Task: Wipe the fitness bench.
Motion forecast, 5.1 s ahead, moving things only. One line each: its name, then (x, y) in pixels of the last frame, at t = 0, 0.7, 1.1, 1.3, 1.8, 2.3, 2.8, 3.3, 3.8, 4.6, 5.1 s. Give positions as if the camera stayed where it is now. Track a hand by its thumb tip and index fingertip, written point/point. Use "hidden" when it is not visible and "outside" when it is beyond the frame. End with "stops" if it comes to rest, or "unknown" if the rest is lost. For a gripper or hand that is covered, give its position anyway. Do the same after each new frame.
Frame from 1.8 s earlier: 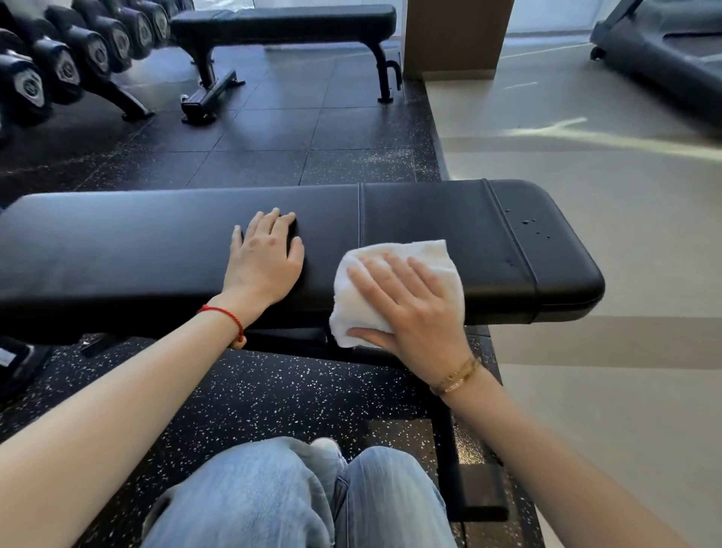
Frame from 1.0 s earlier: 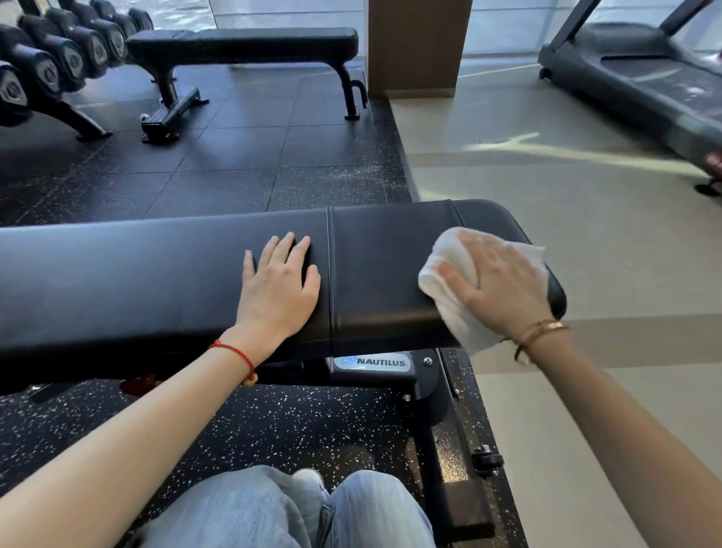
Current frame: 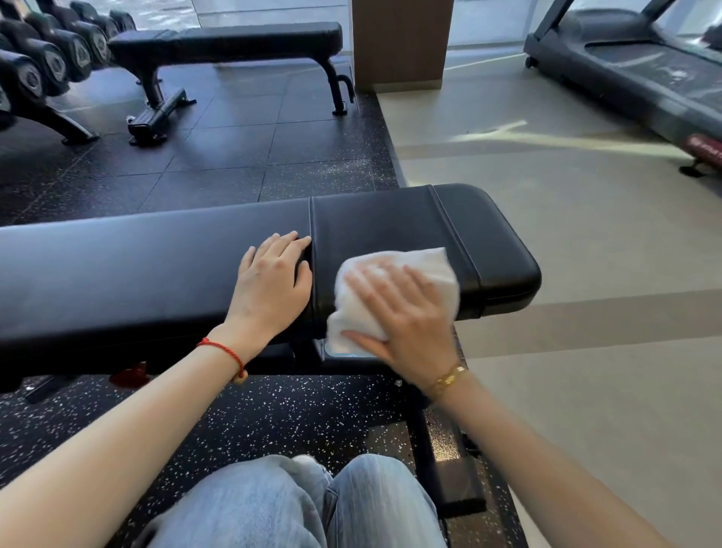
white cleaning cloth: (391, 298) (446, 293) (467, 281) (478, 280) (499, 274) (496, 239) (485, 238) (479, 223) (547, 136) outside outside
left hand: (300, 262)/(305, 237) (300, 264)/(306, 241) (369, 237)/(367, 206) (395, 222)/(389, 193) (426, 229)/(417, 205) (427, 226)/(416, 209) (425, 229)/(417, 208) (424, 226)/(412, 207) (442, 130)/(424, 120) unknown
right hand: (347, 317)/(360, 268) (403, 308)/(422, 260) (434, 270)/(460, 243) (451, 259)/(480, 238) (486, 243)/(504, 226) (498, 209)/(493, 205) (480, 218)/(490, 187) (475, 202)/(476, 181) (530, 133)/(530, 93) outside outside

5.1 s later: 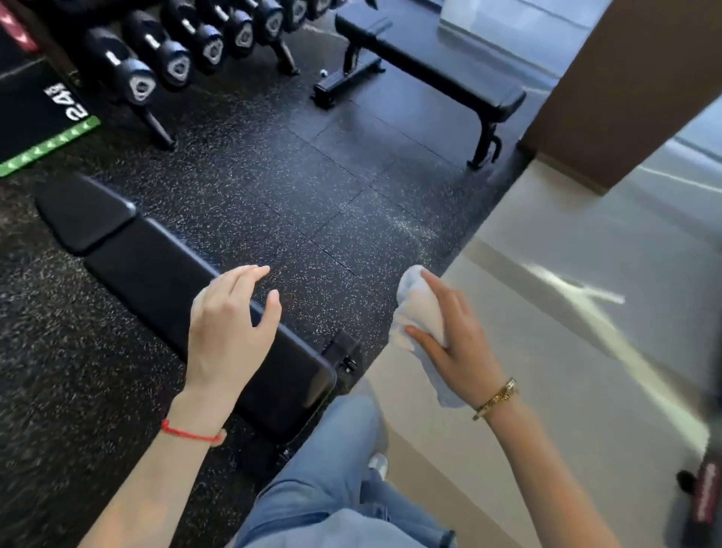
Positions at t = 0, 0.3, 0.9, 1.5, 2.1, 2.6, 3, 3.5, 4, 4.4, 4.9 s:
white cleaning cloth: (426, 330) (390, 246) (236, 103) (116, 155) (204, 275) (232, 292) (256, 320) (273, 338) (281, 346) (269, 331) (259, 319)
left hand: (270, 296)/(264, 272) (264, 252)/(253, 238) (149, 151)/(132, 151) (81, 210)/(62, 218) (248, 313)/(238, 323) (275, 338)/(263, 351) (291, 358)/(279, 369) (301, 374)/(288, 382) stops
right hand: (408, 323)/(424, 274) (374, 244)/(377, 203) (229, 111)/(202, 80) (127, 163)/(80, 159) (210, 276)/(187, 291) (250, 293)/(234, 310) (281, 326)/(271, 340) (294, 343)/(276, 356) (302, 350)/(282, 362) (290, 340)/(271, 345) (278, 332)/(259, 333)

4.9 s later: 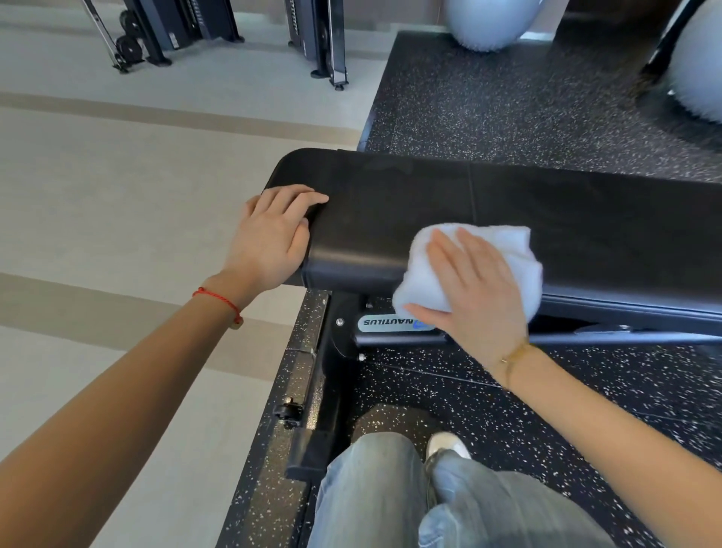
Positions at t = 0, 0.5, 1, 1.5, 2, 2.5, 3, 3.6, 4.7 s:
white cleaning cloth: (469, 275) (475, 273) (598, 295) (675, 300) (674, 298) (701, 302) (672, 298) outside outside
left hand: (299, 220)/(321, 200) (306, 216)/(323, 199) (411, 241)/(411, 223) (459, 233)/(463, 215) (527, 244)/(512, 221) (545, 249)/(526, 222) (613, 251)/(584, 219) stops
right hand: (411, 288)/(441, 239) (417, 289)/(448, 238) (536, 310)/(576, 257) (601, 320)/(638, 266) (609, 324)/(649, 268) (640, 332)/(675, 270) (611, 330)/(653, 268) (692, 329)/outside (687, 317)/(709, 278)

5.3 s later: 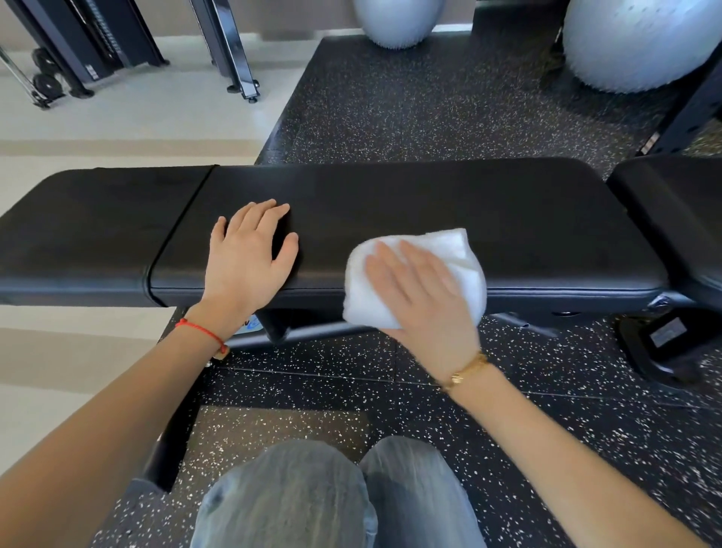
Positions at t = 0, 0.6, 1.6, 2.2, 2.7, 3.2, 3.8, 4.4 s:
white cleaning cloth: (415, 279) (408, 280) (562, 281) (646, 288) outside outside outside outside
left hand: (290, 235)/(283, 210) (291, 234)/(284, 211) (444, 232)/(438, 208) (573, 233)/(555, 208) (605, 234)/(566, 205) (593, 238)/(564, 205) outside/(707, 209) outside/(704, 216)
right hand: (391, 298)/(379, 252) (390, 286)/(368, 255) (513, 317)/(524, 252) (624, 303)/(617, 253) outside/(719, 268) outside outside outside

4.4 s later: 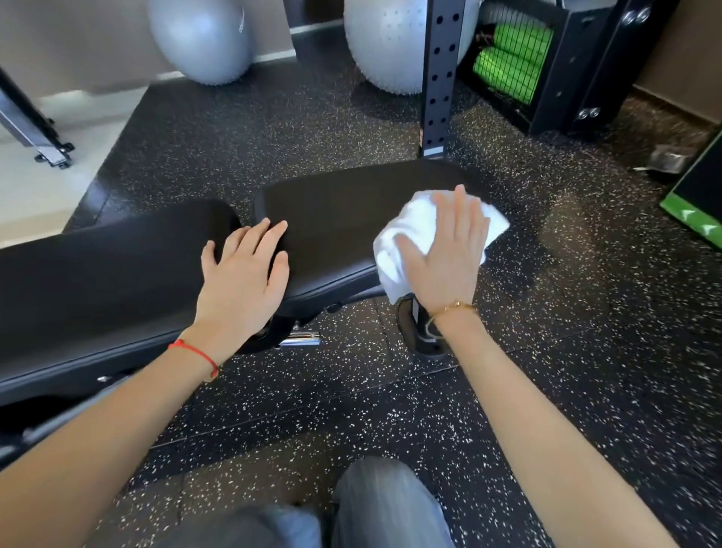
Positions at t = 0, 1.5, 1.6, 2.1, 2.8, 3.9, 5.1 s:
white cleaning cloth: (434, 241) (342, 265) (336, 267) (349, 265) (437, 239) (310, 201) hidden
left hand: (281, 254)/(282, 227) (247, 260)/(249, 238) (238, 266)/(240, 246) (245, 267)/(250, 246) (240, 271)/(242, 248) (136, 206)/(149, 190) unknown
right hand: (400, 232)/(436, 198) (293, 305)/(295, 241) (293, 311)/(289, 250) (309, 308)/(308, 250) (392, 274)/(404, 216) (249, 187)/(277, 160) unknown

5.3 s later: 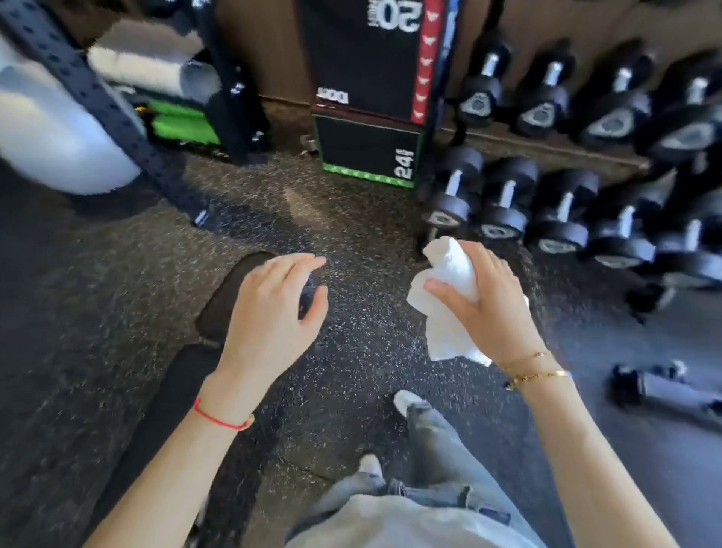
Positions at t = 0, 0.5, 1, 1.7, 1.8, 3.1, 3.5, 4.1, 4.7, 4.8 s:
white cleaning cloth: (457, 303) outside outside outside outside outside outside outside outside outside
left hand: (321, 289)/(318, 263) (563, 360)/(581, 336) outside outside outside outside outside outside stops
right hand: (430, 282)/(447, 250) outside outside outside outside outside outside outside outside outside

